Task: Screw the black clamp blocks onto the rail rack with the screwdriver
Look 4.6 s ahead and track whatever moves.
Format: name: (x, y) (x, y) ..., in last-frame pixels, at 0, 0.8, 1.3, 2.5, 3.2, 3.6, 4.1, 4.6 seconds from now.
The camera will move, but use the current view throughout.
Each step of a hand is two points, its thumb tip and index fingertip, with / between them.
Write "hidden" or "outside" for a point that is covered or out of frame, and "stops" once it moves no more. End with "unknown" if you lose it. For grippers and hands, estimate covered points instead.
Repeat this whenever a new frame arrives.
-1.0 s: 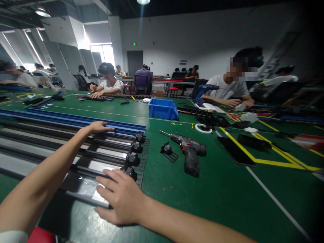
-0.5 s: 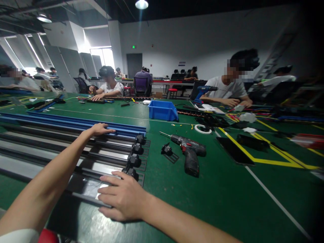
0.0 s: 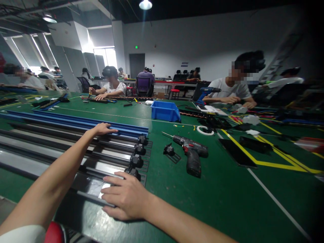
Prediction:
rail rack with blue and black rails: (72, 153) (54, 162) (48, 166) (58, 167) (56, 167) (61, 163) (68, 162) (68, 162)
left hand: (116, 131)/(111, 127) (113, 135)/(108, 132) (112, 136)/(106, 132) (110, 137)/(105, 132) (110, 137)/(105, 132) (112, 136)/(109, 133) (134, 141)/(126, 147) (133, 143)/(127, 149)
right hand: (105, 213)/(106, 201) (92, 239)/(97, 223) outside/(95, 232) outside/(96, 238) outside/(99, 235) (95, 233)/(97, 206) (136, 152)/(140, 146) (138, 150)/(139, 148)

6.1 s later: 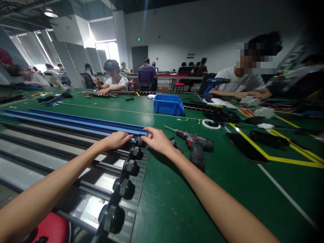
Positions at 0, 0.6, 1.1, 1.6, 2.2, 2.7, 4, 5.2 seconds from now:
black clamp block: (174, 144) (168, 141) (154, 135) (150, 136) (151, 136) (149, 135) stops
left hand: (133, 136)/(126, 143) (133, 135)/(124, 142) (131, 131)/(129, 134) (129, 134)/(130, 131) stops
right hand: (144, 137)/(143, 131) (169, 143)/(169, 137) (156, 139)/(156, 131) (153, 141)/(152, 137) (152, 142)/(150, 140) (151, 143)/(150, 142) (152, 143)/(149, 132) (152, 144)/(149, 132)

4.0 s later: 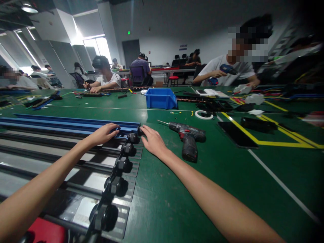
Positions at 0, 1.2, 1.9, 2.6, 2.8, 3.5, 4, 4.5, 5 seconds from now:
left hand: (119, 132)/(121, 128) (119, 132)/(121, 128) (119, 132)/(121, 128) (119, 131)/(121, 128) (120, 131)/(121, 128) (122, 127)/(123, 128) (127, 126)/(129, 126) (122, 122)/(125, 122) (121, 122)/(124, 121)
right hand: (144, 138)/(140, 128) (144, 139)/(140, 127) (144, 139)/(140, 127) (168, 110)/(167, 107) (185, 118)/(185, 116) (177, 117)/(176, 117) (179, 119)/(178, 119) (178, 121)/(179, 122) (176, 121)/(176, 123)

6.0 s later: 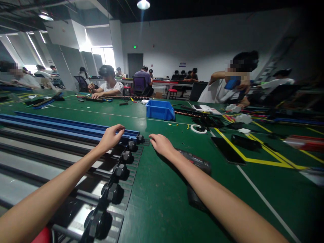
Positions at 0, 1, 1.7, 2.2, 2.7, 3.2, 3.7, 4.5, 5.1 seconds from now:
black and red cordless screwdriver: (195, 167) (195, 167) (195, 167) (195, 167) (195, 167) (195, 167) (195, 167) (196, 176) (211, 170)
left hand: (124, 131)/(126, 131) (126, 133)/(128, 132) (126, 133)/(127, 133) (126, 133)/(127, 133) (129, 134)/(131, 134) (145, 153)/(144, 151) (142, 151)/(141, 154) (130, 140)/(133, 142) (126, 138)/(130, 139)
right hand: (151, 140)/(149, 138) (153, 142)/(152, 140) (166, 130)/(164, 125) (184, 144)/(186, 145) (175, 133)/(174, 134) (144, 145)/(143, 148) (148, 148)/(148, 150) (190, 172)/(205, 189) (211, 160)/(200, 156)

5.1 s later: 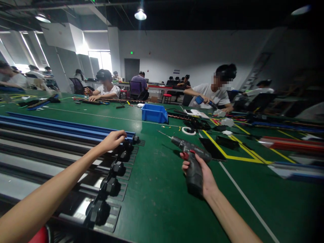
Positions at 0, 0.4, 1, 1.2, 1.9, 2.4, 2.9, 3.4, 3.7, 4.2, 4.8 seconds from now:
black and red cordless screwdriver: (194, 162) (201, 162) (178, 144) (170, 140) (171, 143) (170, 143) stops
left hand: (124, 137)/(127, 139) (123, 138)/(126, 140) (131, 134)/(127, 137) (136, 133)/(130, 137) (135, 136)/(132, 138) stops
right hand: (195, 155)/(187, 152) (208, 153)/(192, 152) (179, 136)/(173, 140) (171, 134)/(166, 138) (168, 138)/(164, 141) (167, 138)/(164, 141) (167, 138)/(164, 142) (164, 140)/(162, 142) stops

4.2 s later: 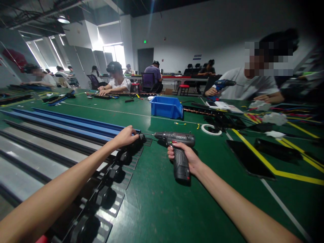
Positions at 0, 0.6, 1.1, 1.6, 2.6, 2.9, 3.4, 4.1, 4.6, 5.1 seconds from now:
left hand: (139, 135)/(136, 137) (139, 135)/(136, 137) (139, 135)/(136, 137) (139, 135)/(136, 137) (136, 123)/(140, 127) (132, 128)/(135, 123) (133, 127)/(132, 123) (132, 128)/(133, 123) (131, 121)/(133, 124) (132, 122)/(132, 124)
right hand: (172, 145)/(173, 147) (172, 145)/(172, 146) (172, 145)/(170, 145) (174, 145)/(169, 147) (179, 145)/(171, 149) stops

